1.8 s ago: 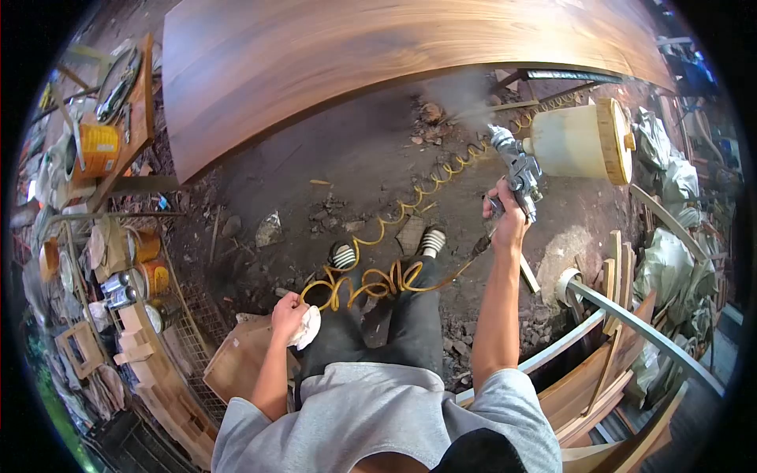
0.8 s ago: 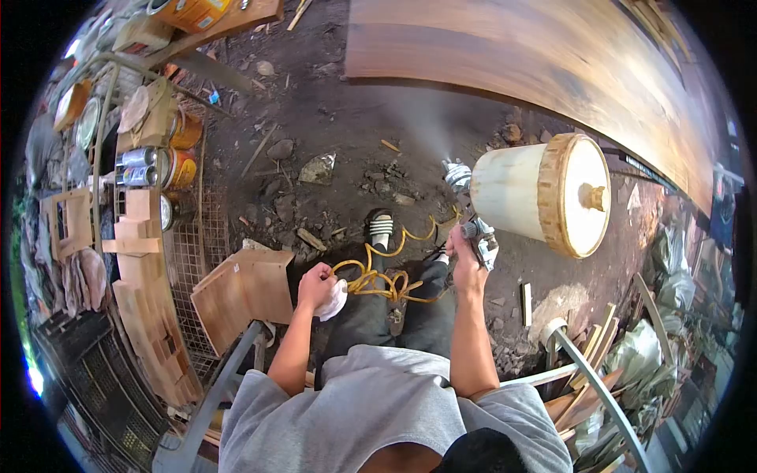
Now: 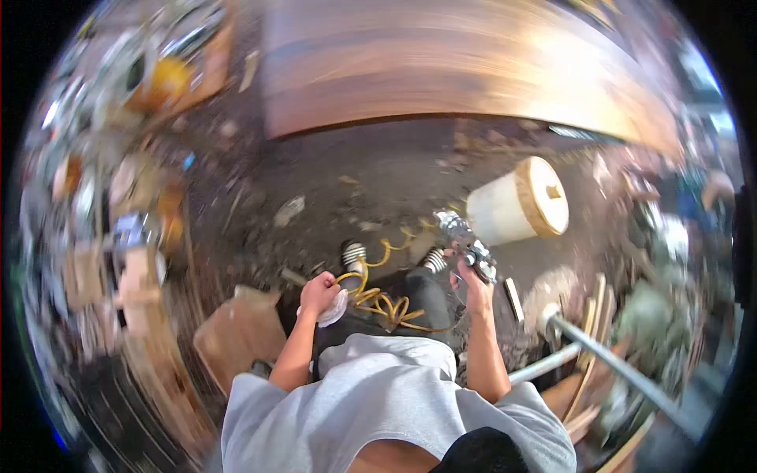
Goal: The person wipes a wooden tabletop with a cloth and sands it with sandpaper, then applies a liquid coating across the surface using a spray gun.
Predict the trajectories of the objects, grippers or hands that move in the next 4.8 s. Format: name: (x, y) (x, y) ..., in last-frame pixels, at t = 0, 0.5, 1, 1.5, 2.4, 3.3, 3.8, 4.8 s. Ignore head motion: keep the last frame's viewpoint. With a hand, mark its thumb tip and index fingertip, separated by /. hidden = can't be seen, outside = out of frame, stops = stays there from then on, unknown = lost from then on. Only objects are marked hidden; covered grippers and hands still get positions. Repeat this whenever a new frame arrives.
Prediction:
metal spray gun with white cup: (485, 220) (650, 270) (680, 234) (687, 194) (703, 180) (707, 132) (685, 80) (631, 23)
white cloth: (335, 309) (559, 259) (662, 224) (675, 187) (693, 182) (686, 134) (671, 111) (660, 61)
yellow coiled air hose: (378, 298) (592, 242) (661, 211) (673, 182) (687, 177) (690, 129) (678, 104) (656, 56)
left hand: (338, 286)/(333, 284) (572, 249)/(566, 243) (664, 220)/(662, 215) (676, 184)/(674, 182) (695, 180)/(693, 179) (683, 128)/(683, 128) (669, 104)/(668, 106) (657, 61)/(658, 62)
right hand: (461, 261)/(457, 249) (635, 283)/(632, 278) (671, 239)/(669, 237) (682, 194)/(680, 194) (699, 188)/(698, 188) (704, 136)/(702, 133) (685, 87)/(684, 86) (634, 27)/(633, 27)

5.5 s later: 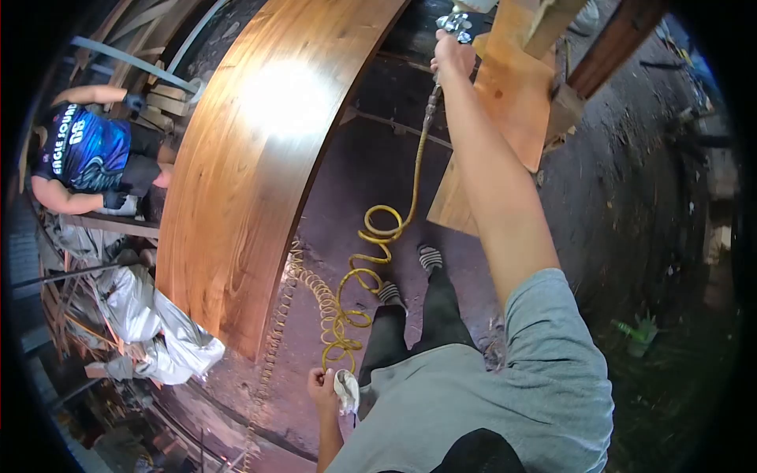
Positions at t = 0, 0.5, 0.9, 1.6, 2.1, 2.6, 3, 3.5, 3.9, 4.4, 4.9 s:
metal spray gun with white cup: (459, 14) (460, 2) (444, 9) (422, 40) (402, 89) (380, 156) (361, 220) (339, 278) (322, 320) (303, 361) (295, 377)
white cloth: (347, 391) (391, 374) (393, 379) (378, 407) (373, 418) (372, 426) (371, 431) (374, 430) (371, 434) (371, 442) (375, 446)
yellow coiled air hose: (352, 302) (393, 251) (389, 273) (368, 332) (364, 369) (359, 397) (358, 408) (355, 415) (347, 419) (339, 428) (340, 432)
left hand: (330, 369)/(327, 372) (369, 356)/(367, 359) (371, 361)/(369, 364) (357, 391)/(354, 395) (356, 403)/(353, 405) (356, 413)/(353, 414) (356, 418)/(354, 420) (359, 418)/(356, 419) (355, 424)/(353, 424) (355, 434)/(353, 433) (360, 438)/(359, 439)
right hand: (439, 35)/(440, 51) (448, 18)/(448, 31) (431, 31)/(435, 39) (406, 72)/(409, 82) (387, 129)/(392, 133) (374, 201)/(379, 204) (363, 263)/(368, 263) (351, 315)/(358, 316) (341, 352)/(348, 353) (323, 386)/(331, 386) (316, 399)/(321, 395)

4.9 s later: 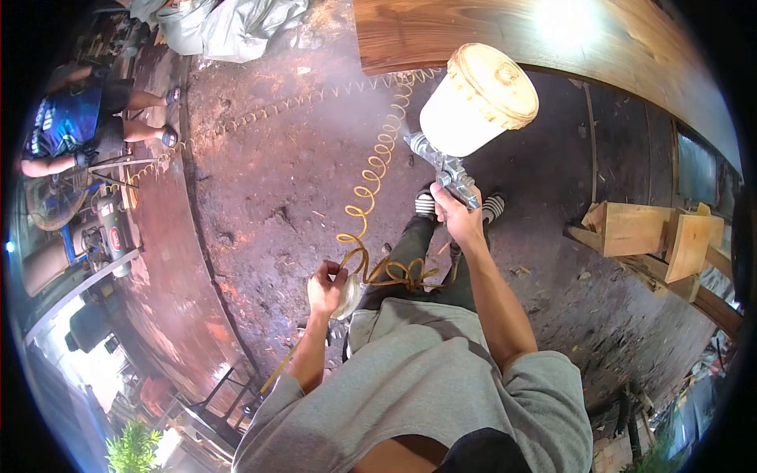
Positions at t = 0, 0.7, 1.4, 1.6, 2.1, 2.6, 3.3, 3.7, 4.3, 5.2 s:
metal spray gun with white cup: (451, 137) (619, 326) (648, 428) (655, 427) (673, 396) (711, 340) hidden hidden hidden hidden
white cloth: (348, 297) (477, 314) (611, 391) (634, 377) (662, 356) (682, 345) (708, 319) (707, 325) (705, 328) (718, 319)
yellow coiled air hose: (357, 246) (528, 304) (641, 375) (659, 363) (667, 351) (687, 335) (715, 304) (717, 307) (714, 309) (727, 297)
left hand: (343, 271)/(338, 270) (497, 295)/(488, 286) (622, 383)/(621, 378) (642, 372)/(641, 367) (668, 348)/(667, 344) (687, 335)/(686, 332) (710, 308)/(707, 309) (705, 318)/(704, 320) (703, 321)/(702, 322) (716, 313)/(716, 314)
right hand: (433, 185)/(436, 188) (595, 347)/(599, 341) (641, 423)/(643, 419) (651, 420)/(651, 416) (667, 391)/(666, 387) (704, 341)/(703, 339) unknown

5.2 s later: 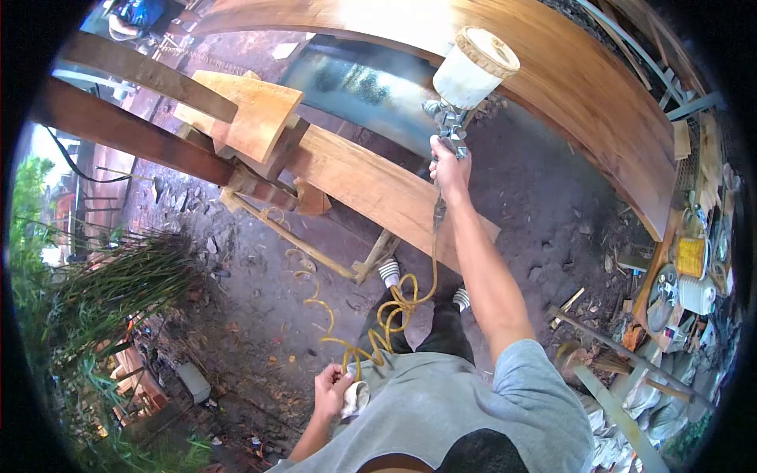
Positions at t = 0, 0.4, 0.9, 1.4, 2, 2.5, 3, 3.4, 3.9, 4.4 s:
metal spray gun with white cup: (457, 92) (400, 51) (390, 46) (456, 79) (524, 124) (580, 176) (619, 226) (639, 261) (655, 298) (663, 318)
white cloth: (356, 399) (360, 396) (347, 390) (363, 401) (382, 405) (401, 407) (421, 407) (432, 403) (439, 404) (446, 403)
yellow coiled air hose: (374, 343) (364, 327) (340, 315) (375, 337) (410, 351) (442, 356) (471, 364) (492, 368) (512, 375) (527, 377)
left hand: (352, 375)/(350, 377) (352, 372)/(352, 374) (340, 367)/(338, 367) (360, 378)/(358, 378) (380, 380)/(379, 382) (401, 383)/(399, 384) (421, 384)/(418, 386) (434, 381)/(430, 383) (443, 380)/(439, 381) (451, 380)/(447, 384)
right hand: (433, 137)/(434, 145) (383, 94)/(381, 97) (370, 87)/(371, 93) (426, 118)/(427, 123) (489, 157)/(486, 164) (543, 203)/(539, 208) (586, 243)/(581, 246) (609, 273)/(604, 275) (630, 304)/(626, 305) (642, 318)/(639, 319)

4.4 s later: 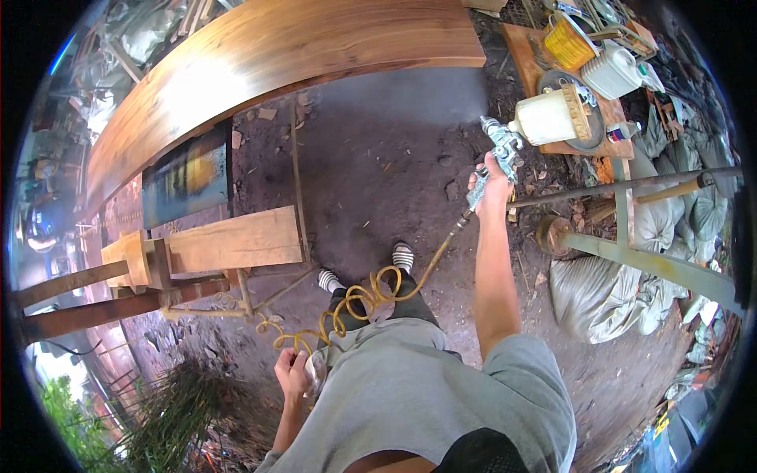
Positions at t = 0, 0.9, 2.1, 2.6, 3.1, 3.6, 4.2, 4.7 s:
metal spray gun with white cup: (525, 125) (448, 107) (160, 357) (151, 352) (110, 313) (84, 275) (57, 232) (51, 190)
white cloth: (313, 374) (309, 388) (208, 431) (154, 394) (115, 339) (84, 288) (58, 244) (62, 188)
yellow coiled air hose: (334, 319) (309, 337) (195, 424) (156, 384) (112, 328) (84, 279) (56, 239) (57, 195)
left hand: (302, 352)/(302, 356) (294, 368)/(295, 372) (200, 433)/(201, 433) (151, 395)/(152, 396) (113, 335)/(113, 336) (83, 284)/(82, 284) (55, 242)/(55, 241) (60, 183)/(59, 184)
right hand: (489, 153)/(489, 157) (421, 152)/(423, 160) (175, 376)/(177, 374) (161, 366)/(163, 366) (114, 327)/(116, 325) (87, 286)/(88, 284) (58, 239)/(58, 235) (51, 200)/(52, 196)

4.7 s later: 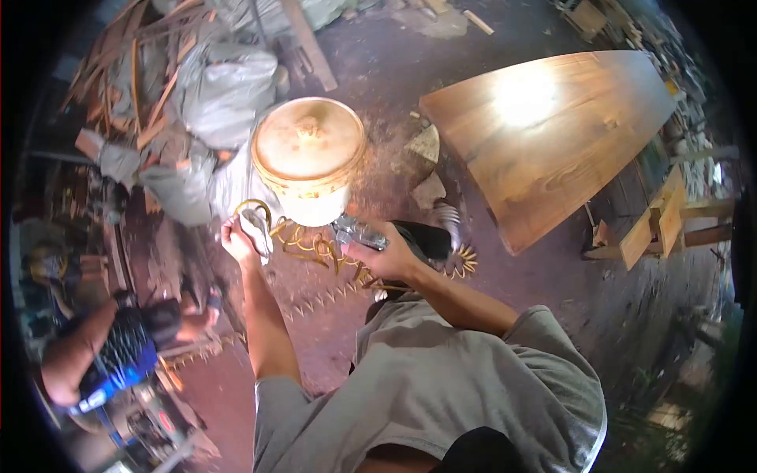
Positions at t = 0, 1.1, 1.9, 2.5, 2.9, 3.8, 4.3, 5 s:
metal spray gun with white cup: (316, 199) outside outside outside outside hidden hidden (613, 87)
white cloth: (257, 232) (394, 1) outside outside (533, 3) (507, 17) (517, 11) outside
yellow coiled air hose: (298, 241) hidden outside outside outside outside outside outside
left hand: (236, 217)/(237, 221) outside outside outside outside (506, 22)/(513, 37) (522, 18)/(520, 21) outside
right hand: (348, 248)/(343, 226) outside outside outside outside unknown

